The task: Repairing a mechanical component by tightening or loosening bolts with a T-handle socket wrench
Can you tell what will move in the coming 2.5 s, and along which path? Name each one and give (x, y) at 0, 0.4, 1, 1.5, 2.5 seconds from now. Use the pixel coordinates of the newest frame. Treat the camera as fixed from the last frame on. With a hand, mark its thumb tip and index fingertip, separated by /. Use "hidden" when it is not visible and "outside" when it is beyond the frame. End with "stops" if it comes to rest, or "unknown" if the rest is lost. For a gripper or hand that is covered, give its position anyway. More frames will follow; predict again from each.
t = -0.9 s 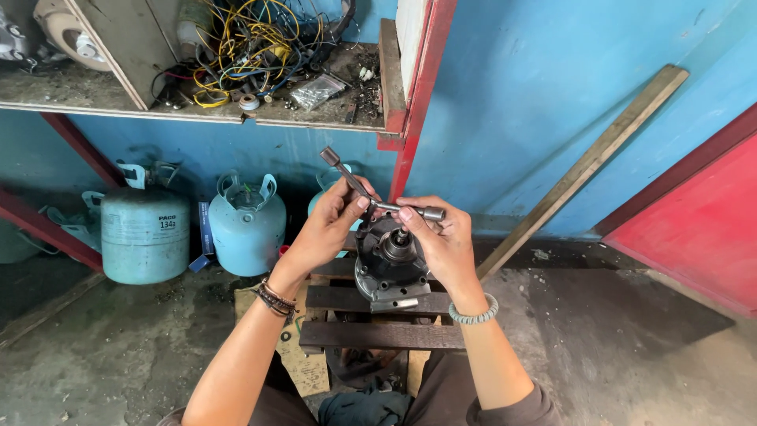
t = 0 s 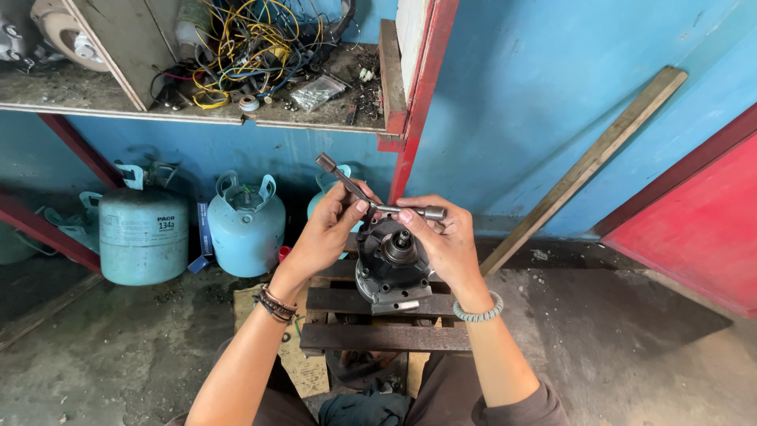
metal three-way socket wrench: (368, 202) (368, 203) (338, 188) (349, 196) (360, 196)
left hand: (363, 200)/(372, 194) (361, 200)/(369, 193) (341, 186)/(346, 176) (361, 196)/(367, 189) (363, 199)/(376, 178)
right hand: (401, 214)/(399, 201) (400, 217)/(399, 202) (407, 218)/(402, 207) (398, 227)/(392, 219) (397, 229)/(384, 239)

